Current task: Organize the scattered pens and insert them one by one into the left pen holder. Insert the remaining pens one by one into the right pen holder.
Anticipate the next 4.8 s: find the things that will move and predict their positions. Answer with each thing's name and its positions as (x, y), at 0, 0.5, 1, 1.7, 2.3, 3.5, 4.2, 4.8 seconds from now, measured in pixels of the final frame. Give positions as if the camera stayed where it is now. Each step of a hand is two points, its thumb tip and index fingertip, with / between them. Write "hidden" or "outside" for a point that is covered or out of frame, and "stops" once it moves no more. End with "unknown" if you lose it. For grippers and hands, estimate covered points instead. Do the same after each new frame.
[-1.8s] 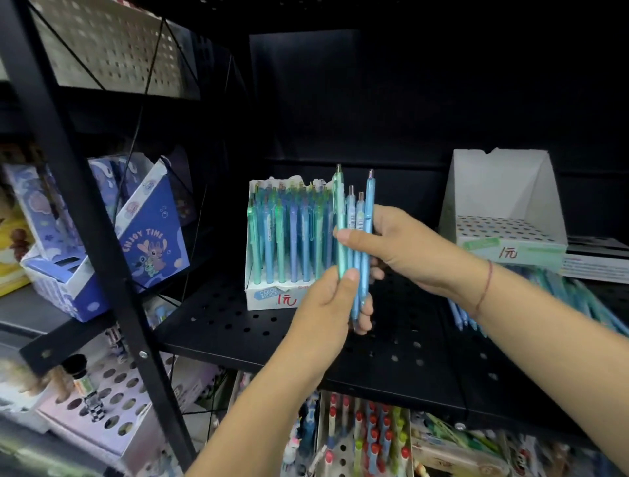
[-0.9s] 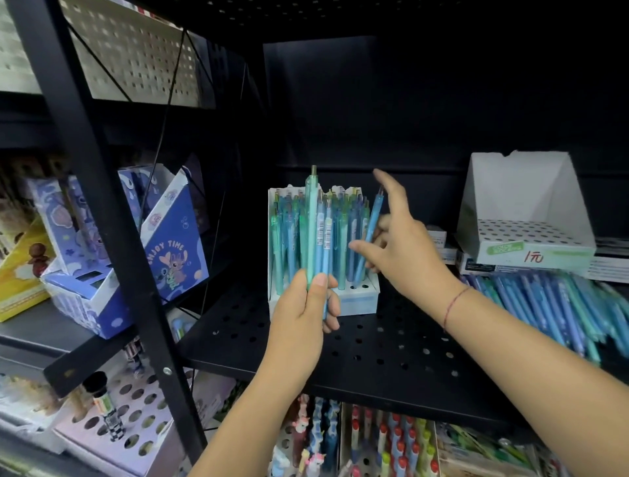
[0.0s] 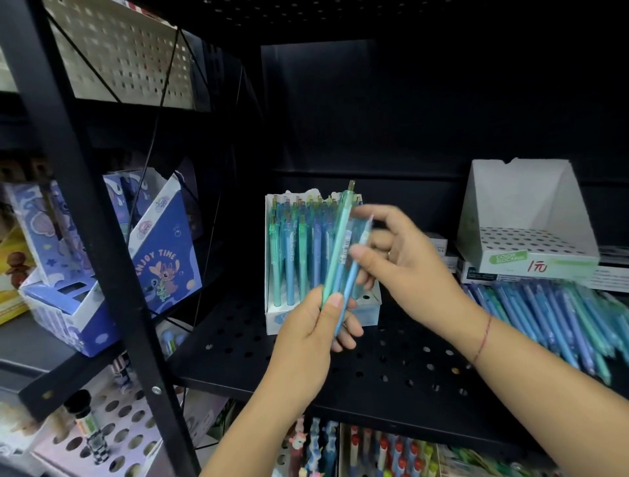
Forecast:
white pen display box with blue label: (319, 264) (319, 264) (319, 264) (319, 264) (308, 245) (289, 231) stops
white pen display box with green label: (528, 221) (528, 221) (528, 221) (528, 221) (528, 221) (525, 218) (465, 193) (353, 271)
blue pen: (354, 270) (382, 249) (370, 258) (370, 258) (370, 258) (370, 258) hidden hidden
green pen: (338, 244) (319, 241) (335, 240) (410, 259) (374, 256) (615, 248) (602, 248) (463, 228)
light blue pen: (344, 258) (327, 252) (343, 255) (435, 281) (388, 281) (589, 278) (545, 278) (421, 268)
left hand: (338, 293)/(358, 307) (324, 288)/(345, 302) (336, 289)/(356, 304) (294, 297)/(263, 266) (299, 288)/(269, 244) (499, 230)/(454, 215) (403, 222)/(413, 227) (294, 295)/(310, 278)
right hand: (350, 246)/(351, 208) (377, 228)/(391, 190) (376, 219)/(374, 197) (385, 254)/(391, 259) (339, 274)/(359, 257) (575, 221)/(560, 260) (540, 233)/(520, 270) (414, 227)/(401, 262)

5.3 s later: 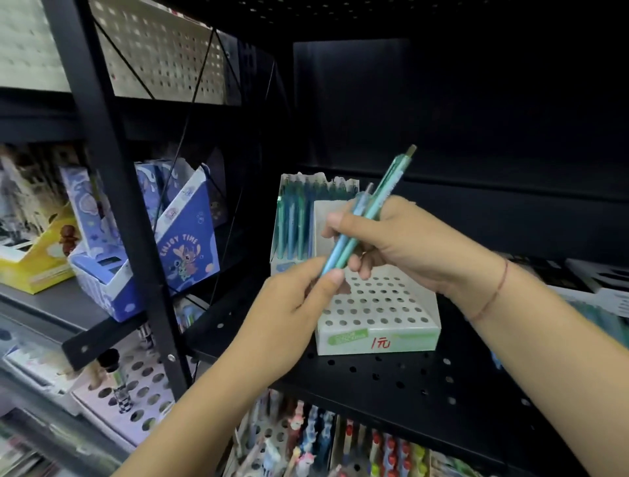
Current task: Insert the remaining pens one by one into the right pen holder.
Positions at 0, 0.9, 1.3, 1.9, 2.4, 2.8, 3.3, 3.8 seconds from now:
green pen: (375, 205) (328, 235) (326, 237) stops
light blue pen: (346, 236) (288, 250) (286, 248) (378, 207) (342, 240) stops
left hand: (341, 263)/(353, 278) (293, 278)/(311, 290) (293, 277)/(310, 294) (333, 282)/(317, 256) (337, 298)/(318, 262) (339, 299)/(320, 264) stops
right hand: (325, 216)/(323, 239) (318, 251)/(325, 258) (317, 268)/(326, 272) (377, 195)/(366, 199) (338, 237)/(341, 245) (358, 229)/(360, 236) (467, 306)/(516, 309) (450, 331)/(489, 324)

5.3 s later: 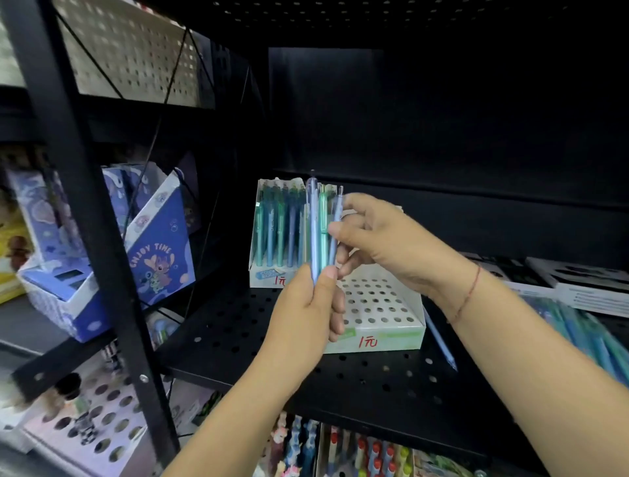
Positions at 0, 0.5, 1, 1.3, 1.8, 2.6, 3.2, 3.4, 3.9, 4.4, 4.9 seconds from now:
lavender pen: (336, 228) (353, 232) (339, 243) stops
green pen: (323, 234) (289, 235) (305, 239) (313, 239) (336, 232) (345, 245) stops
light blue pen: hidden (281, 241) (294, 242) (299, 240) (297, 244) (292, 246) (346, 231) (383, 222) (366, 240) (358, 245) (358, 245)
lavender pen: (313, 226) (274, 229) (286, 233) (290, 234) (288, 237) (283, 241) (299, 244) (298, 243) (299, 244) (305, 249) (393, 214)
left hand: (331, 263)/(343, 283) (291, 265)/(309, 269) (295, 269)/(318, 271) (298, 270)/(322, 273) (294, 274)/(316, 286) (289, 276)/(312, 284) (303, 277)/(327, 281) (302, 279)/(326, 282) (303, 279)/(327, 281) (306, 280)/(330, 284) (338, 307)/(306, 252)
right hand: (326, 225)/(321, 214) (356, 208)/(360, 178) (339, 229)/(341, 192) (335, 222)/(336, 190) (337, 211)/(338, 196) (345, 220)/(346, 200) (360, 202)/(360, 186) (395, 195)/(413, 167) (368, 217)/(376, 189) (345, 208)/(344, 195) (407, 191)/(420, 161)

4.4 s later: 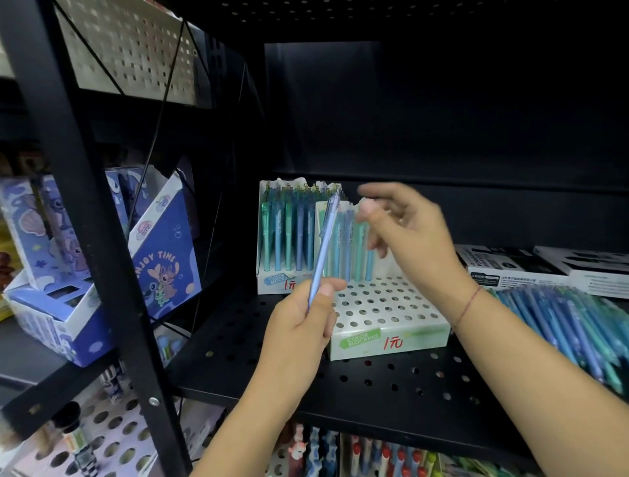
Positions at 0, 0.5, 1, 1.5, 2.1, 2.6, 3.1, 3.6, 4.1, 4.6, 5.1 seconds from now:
lavender pen: (323, 248) (413, 206) (386, 238) stops
blue pen: hidden hidden hidden hidden hidden hidden hidden (472, 261) (400, 262) (407, 228) (399, 238)
light blue pen: hidden hidden hidden hidden hidden hidden hidden (461, 258) (383, 249) (350, 235) (365, 242)
blue pen: hidden hidden hidden hidden hidden hidden hidden (450, 261) (373, 250) (340, 240) (357, 245)
green pen: hidden hidden hidden hidden hidden hidden hidden (440, 250) (366, 243) (333, 236) (350, 242)
left hand: (326, 281)/(353, 284) (361, 308)/(321, 252) (361, 313)/(320, 255) (358, 311)/(318, 254) (356, 309)/(318, 254) (356, 309)/(319, 254) (357, 310)/(318, 254) (371, 277)/(360, 240) (380, 277)/(395, 303) (352, 274)/(372, 283) (363, 280)/(383, 290)
right hand: (363, 203)/(360, 190) (424, 182)/(437, 150) (389, 214)/(386, 192) (451, 181)/(448, 184) (469, 300)/(515, 309) (468, 328)/(501, 321) (471, 332)/(485, 318) (433, 246)/(450, 262) (381, 238)/(374, 222) (402, 206)/(400, 172) (403, 201)/(394, 180)

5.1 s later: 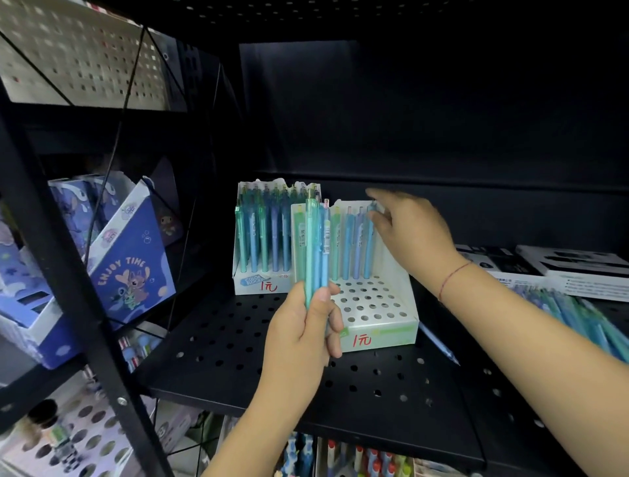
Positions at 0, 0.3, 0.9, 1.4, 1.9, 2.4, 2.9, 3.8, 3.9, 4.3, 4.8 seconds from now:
light blue pen: (325, 248) (334, 250) (394, 203) (386, 236) (385, 241) (380, 243) (380, 243) (380, 243) hidden hidden hidden
blue pen: (317, 251) (325, 253) (322, 258) (324, 258) (324, 256) (323, 255) (360, 233) (390, 241) (387, 246) stops
green pen: (311, 248) (316, 250) (313, 253) (315, 255) (316, 255) (314, 253) (320, 255) (322, 258) (322, 259) (331, 260) (388, 231)
left hand: (322, 286)/(343, 295) (328, 288)/(349, 297) (323, 292)/(346, 296) (325, 294)/(347, 297) (326, 293)/(348, 297) (326, 291)/(348, 294) (327, 292)/(348, 297) (326, 296)/(350, 297) (326, 295)/(350, 298) (332, 296)/(355, 299) (326, 302)/(291, 257)
right hand: (374, 204)/(367, 183) (372, 213)/(368, 185) (409, 174)/(401, 175) (385, 212)/(381, 182) (392, 203)/(385, 187) (380, 205)/(376, 194) (373, 204)/(377, 168) (393, 211)/(390, 192) (389, 218)/(382, 205) (346, 216)/(333, 202) (394, 201)/(398, 177)

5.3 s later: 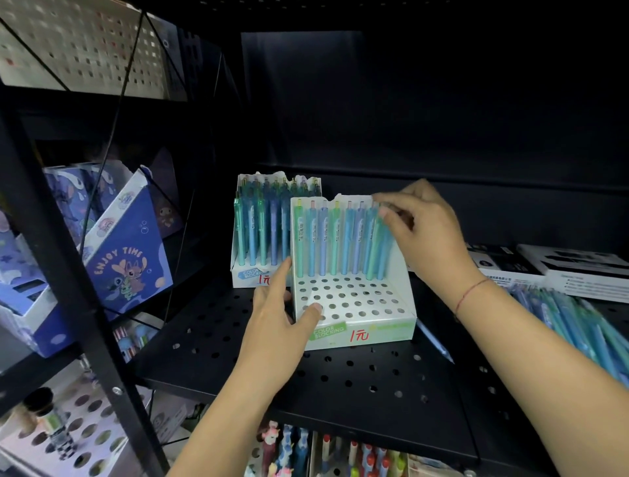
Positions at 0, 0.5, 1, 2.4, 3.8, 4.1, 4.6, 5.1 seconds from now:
periwinkle blue pen: (432, 338) (432, 338) (442, 338) (450, 342) stops
bunch of lavender and green pens: hidden hidden hidden (479, 323) (485, 269) (484, 229) (328, 239) (256, 240)
blue pen: hidden hidden hidden hidden (499, 274) (501, 232) (349, 256) (366, 210)
left hand: (318, 300)/(290, 249) (318, 297)/(287, 249) (320, 299)/(290, 252) (318, 301)/(290, 254) (317, 300)/(291, 253) (319, 276)/(295, 232) (331, 271)/(355, 290) (263, 267)/(286, 270)
right hand: (381, 207)/(373, 191) (450, 219)/(460, 230) (413, 318)/(436, 322) (434, 323)/(461, 297) (467, 271)/(470, 269) (463, 228)/(464, 235) (316, 248)/(320, 250) (352, 208)/(352, 187)

